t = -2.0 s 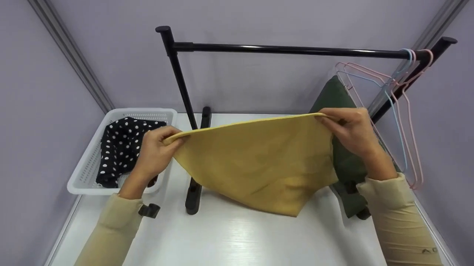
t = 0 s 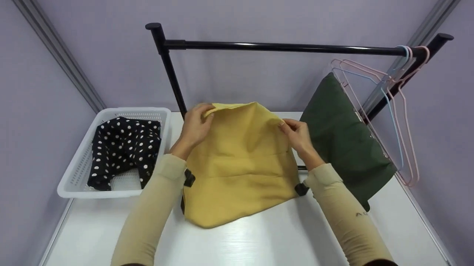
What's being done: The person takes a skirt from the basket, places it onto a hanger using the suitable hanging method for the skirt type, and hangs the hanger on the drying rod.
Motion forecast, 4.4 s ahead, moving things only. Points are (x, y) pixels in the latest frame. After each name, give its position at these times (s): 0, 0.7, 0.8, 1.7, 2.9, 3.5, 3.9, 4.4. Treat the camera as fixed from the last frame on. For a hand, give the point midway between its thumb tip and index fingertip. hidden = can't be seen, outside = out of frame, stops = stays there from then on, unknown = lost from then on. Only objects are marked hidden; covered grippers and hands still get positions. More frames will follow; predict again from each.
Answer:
yellow skirt: (241, 164) (240, 173) (240, 173) (237, 173) stops
left hand: (215, 111) (197, 170) (194, 180) (199, 217) (213, 198) (243, 183) (241, 174) (238, 173)
right hand: (280, 122) (281, 150) (283, 155) (295, 190) (296, 185) (402, 136) (406, 140) (410, 139)

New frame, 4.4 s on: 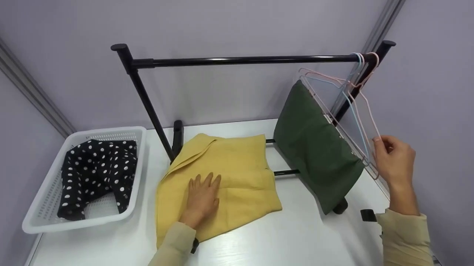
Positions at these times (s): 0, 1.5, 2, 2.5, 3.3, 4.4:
pink wire hanger: (354, 107) (408, 132) (399, 140) (390, 149) (291, 151) (293, 150)
left hand: (220, 185) (220, 186) (220, 186) (220, 186) (221, 186) (262, 202)
right hand: (374, 136) (442, 179) unknown

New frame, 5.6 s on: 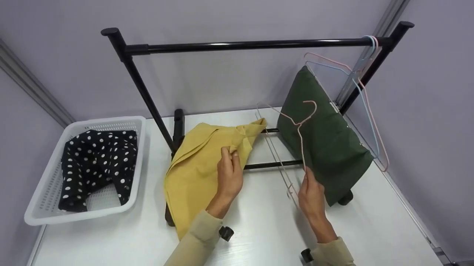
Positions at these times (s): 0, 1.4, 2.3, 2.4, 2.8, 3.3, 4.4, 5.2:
yellow skirt: (206, 166) (228, 166) (235, 176) (235, 176) (232, 176) (234, 176) (230, 167) (234, 169)
pink wire hanger: (294, 142) (271, 140) (270, 138) (270, 138) (271, 138) (270, 138) (271, 138) (266, 137)
left hand: (238, 151) (279, 168) (246, 159) (232, 157) (204, 145) (206, 146) (266, 199) (276, 186)
right hand: (304, 170) (283, 170) (283, 172) (282, 172) (284, 171) (283, 172) (283, 171) (277, 173)

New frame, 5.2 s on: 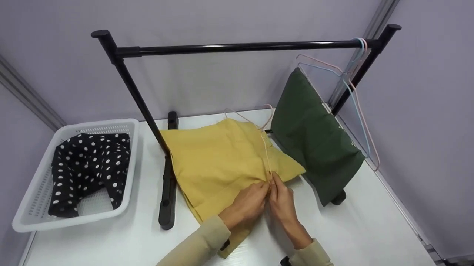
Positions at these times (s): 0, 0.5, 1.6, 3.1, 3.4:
yellow skirt: (228, 171) (230, 176) (236, 180) (231, 181) hidden
pink wire hanger: (259, 138) (258, 138) (258, 141) (250, 141) hidden
left hand: (270, 187) (244, 173) (217, 150) (208, 129) unknown

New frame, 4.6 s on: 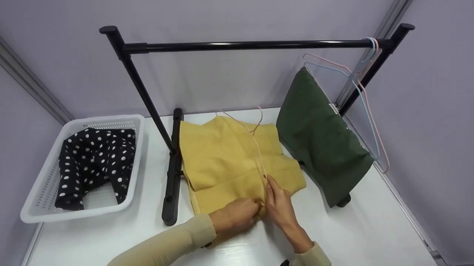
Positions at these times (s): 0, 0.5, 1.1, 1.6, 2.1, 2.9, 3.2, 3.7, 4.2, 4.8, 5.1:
yellow skirt: (234, 171) (237, 176) (238, 177) (239, 175) (251, 161) (252, 166) (254, 158) (249, 149) (261, 141) (233, 143) (233, 135)
pink wire hanger: (250, 141) (251, 141) (249, 141) (243, 132) (253, 115) (262, 114) (264, 109) (256, 103) (261, 94) (243, 95) (244, 93)
left hand: (260, 211) (257, 200) (256, 168) (258, 159) (242, 133) (190, 106) (193, 107) (264, 137) (260, 149) (294, 179) (300, 179)
right hand: (267, 177) (266, 177) (266, 177) (269, 170) (292, 154) (312, 148) (312, 148) (309, 146) (308, 142) (290, 144) (288, 144)

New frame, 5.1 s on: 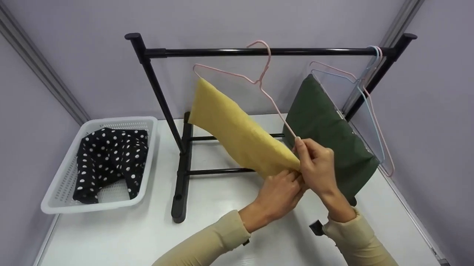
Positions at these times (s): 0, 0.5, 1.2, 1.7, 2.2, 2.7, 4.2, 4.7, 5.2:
yellow skirt: (241, 136) (258, 161) (257, 171) (256, 177) (258, 182) (265, 163) (277, 159) (302, 157) hidden
pink wire hanger: (253, 96) (252, 108) (247, 123) (250, 123) (250, 126) (262, 116) (287, 105) (309, 98) hidden
left hand: (305, 180) (249, 126) (205, 124) (223, 126) (258, 157) (256, 146) (231, 161) (186, 152) unknown
right hand: (295, 145) (302, 152) (313, 165) (319, 168) (319, 172) (322, 167) (348, 162) (362, 156) unknown

